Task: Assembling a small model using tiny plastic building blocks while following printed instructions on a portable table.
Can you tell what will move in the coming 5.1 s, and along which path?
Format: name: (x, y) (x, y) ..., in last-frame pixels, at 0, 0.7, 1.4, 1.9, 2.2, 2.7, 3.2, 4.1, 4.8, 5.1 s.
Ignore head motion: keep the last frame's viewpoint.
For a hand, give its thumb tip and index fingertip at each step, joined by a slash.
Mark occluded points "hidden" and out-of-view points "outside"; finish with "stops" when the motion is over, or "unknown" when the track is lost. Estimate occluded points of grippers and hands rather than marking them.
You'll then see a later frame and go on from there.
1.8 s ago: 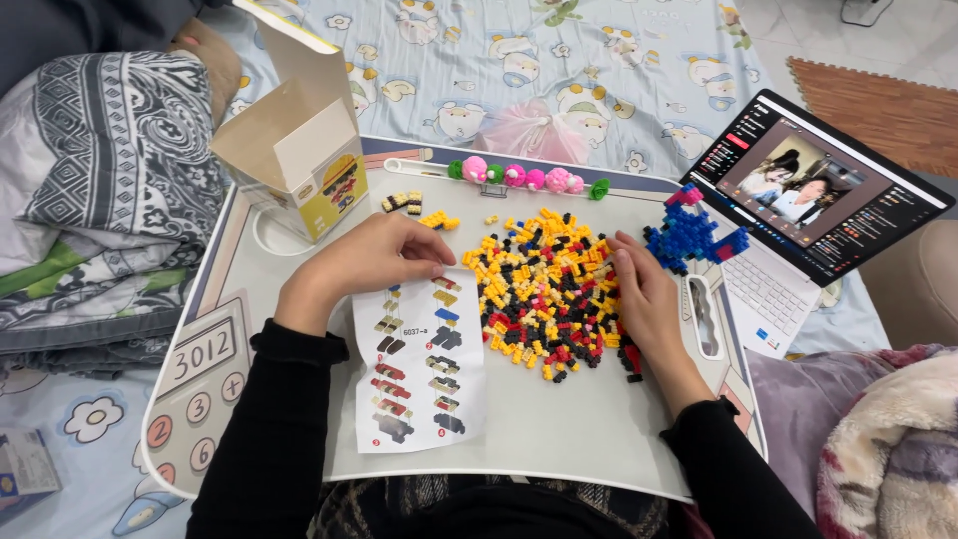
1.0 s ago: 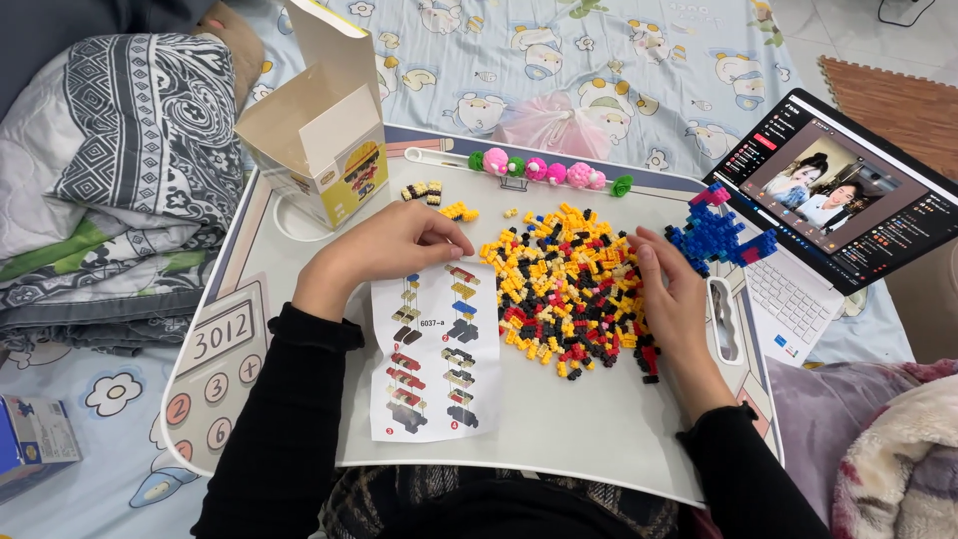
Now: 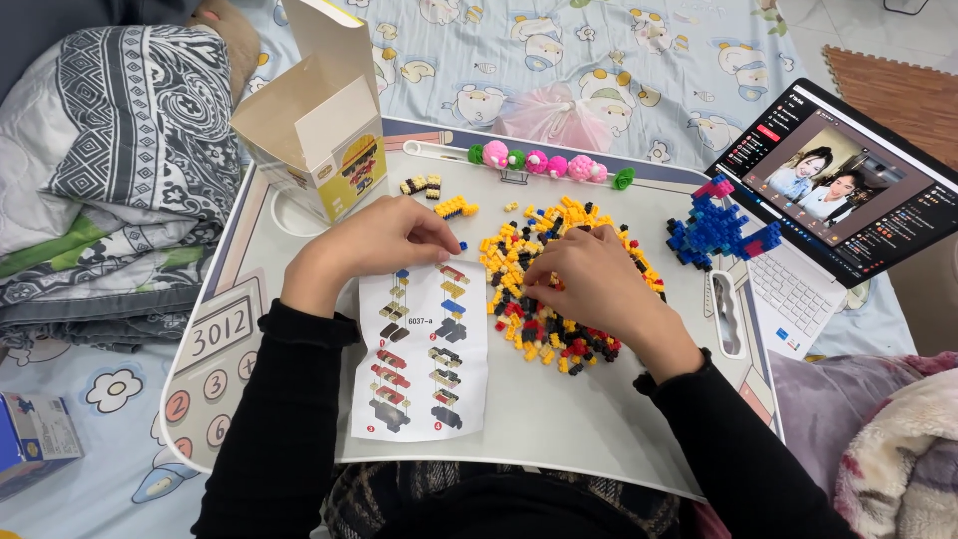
tiny beige block: hidden (528, 251) (475, 204) (490, 226) (516, 235) (518, 224) (529, 225) (528, 227) (528, 236) (524, 238)
tiny beige block: hidden hidden hidden (527, 254) (534, 229) (531, 223) (536, 224) (535, 226) (533, 233) (529, 235)
left hand: (443, 257)/(458, 252) (477, 210)/(484, 197) (481, 215)/(484, 195) (494, 234)/(503, 213) (518, 255)/(525, 228) (521, 240)/(528, 213) (523, 232)/(532, 217) (520, 233)/(530, 222) (525, 243)/(536, 234) (523, 243)/(534, 231)
right hand: (529, 292)/(531, 292) (522, 265)/(535, 251) (501, 293)/(502, 289) (534, 267)/(533, 256) (532, 243)/(532, 221) (536, 229)/(534, 209) (541, 222)/(529, 217) (545, 223)/(530, 219) (536, 237)/(533, 214) (534, 235)/(532, 219)

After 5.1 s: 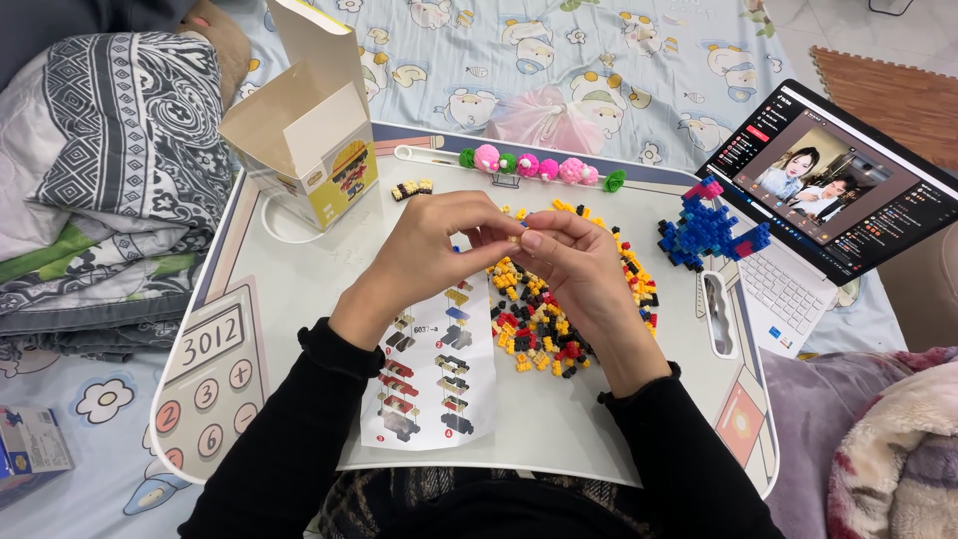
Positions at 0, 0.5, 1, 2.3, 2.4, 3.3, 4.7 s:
tiny beige block: (515, 240) (506, 233) (494, 217) (489, 205) (490, 205) (502, 238) (508, 254)
tiny beige block: (521, 237) (516, 233) (503, 220) (495, 209) (496, 211) hidden hidden
left hand: (515, 245)/(525, 232) (508, 243)/(516, 225) (500, 228)/(505, 204) (496, 219)/(501, 186) (493, 223)/(497, 193) (499, 261)/(505, 242) (507, 280)/(510, 265)
right hand: (526, 236)/(524, 220) (519, 234)/(515, 218) (520, 252)/(517, 240) (526, 272)/(521, 253) (530, 267)/(525, 247) (531, 246)/(526, 229) (524, 246)/(513, 237)

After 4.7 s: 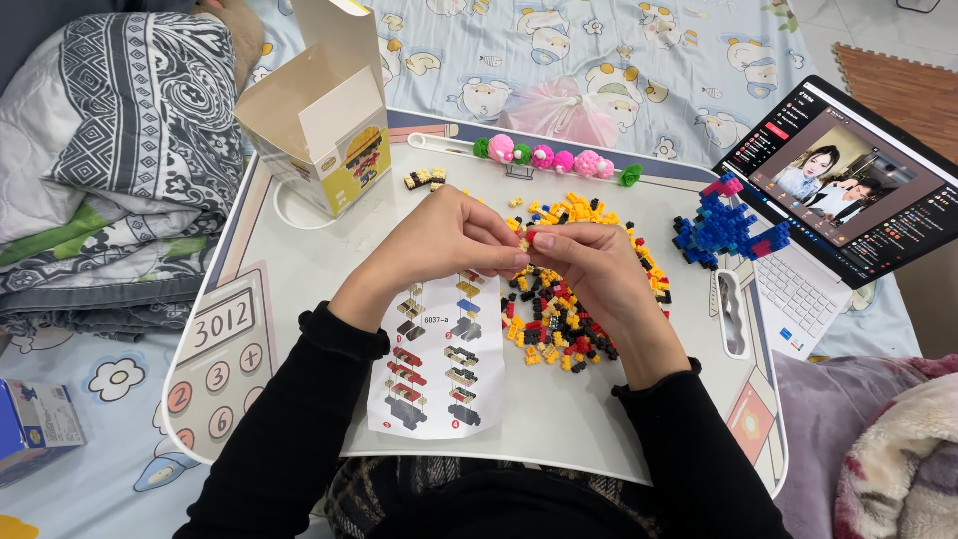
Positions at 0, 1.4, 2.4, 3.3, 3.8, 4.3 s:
tiny beige block: (522, 244) (521, 244) (519, 246) hidden hidden (517, 225)
tiny red block: (531, 235) (529, 235) (528, 240) (500, 207) (499, 206) (508, 214)
tiny red block: hidden hidden hidden (510, 309) (504, 315) (544, 242)
left hand: (521, 270)/(524, 256) (520, 271)/(524, 258) (523, 262)/(534, 226) (502, 227)/(510, 197) (504, 225)/(509, 195) (513, 231)/(519, 204)
right hand: (538, 237)/(527, 228) (539, 236)/(529, 230) (517, 255)/(524, 223) (523, 317)/(520, 303) (505, 324)/(500, 306) (542, 252)/(541, 236)

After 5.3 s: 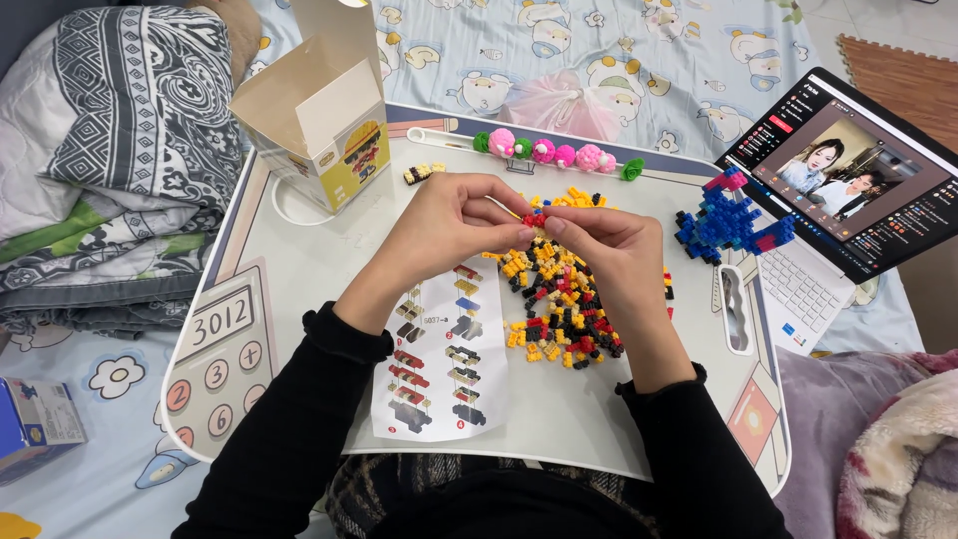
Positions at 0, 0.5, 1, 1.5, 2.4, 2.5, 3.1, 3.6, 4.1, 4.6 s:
tiny red block: (528, 220) (528, 221) (529, 220) (528, 221) (522, 213) (523, 214) (496, 181) (500, 187) (493, 186) (491, 182)
tiny red block: (540, 222) (537, 222) (538, 223) (535, 223) (533, 216) (533, 217) (506, 184) stops
left hand: (524, 245)/(532, 217) (528, 242)/(533, 216) (526, 241)/(534, 215) (527, 242)/(535, 215) (534, 229)/(539, 220) (533, 228)/(538, 221) (512, 192)/(515, 180) (514, 199)/(518, 178) (512, 201)/(511, 166) (512, 197)/(510, 173)
right hand: (545, 225)/(546, 204) (540, 229)/(544, 209) (540, 228)/(542, 210) (539, 230)/(540, 211) (534, 239)/(542, 213) (534, 238)/(541, 213) (533, 290)/(527, 268) (549, 297)/(545, 287) (561, 298)/(559, 290) (629, 337)/(614, 324)

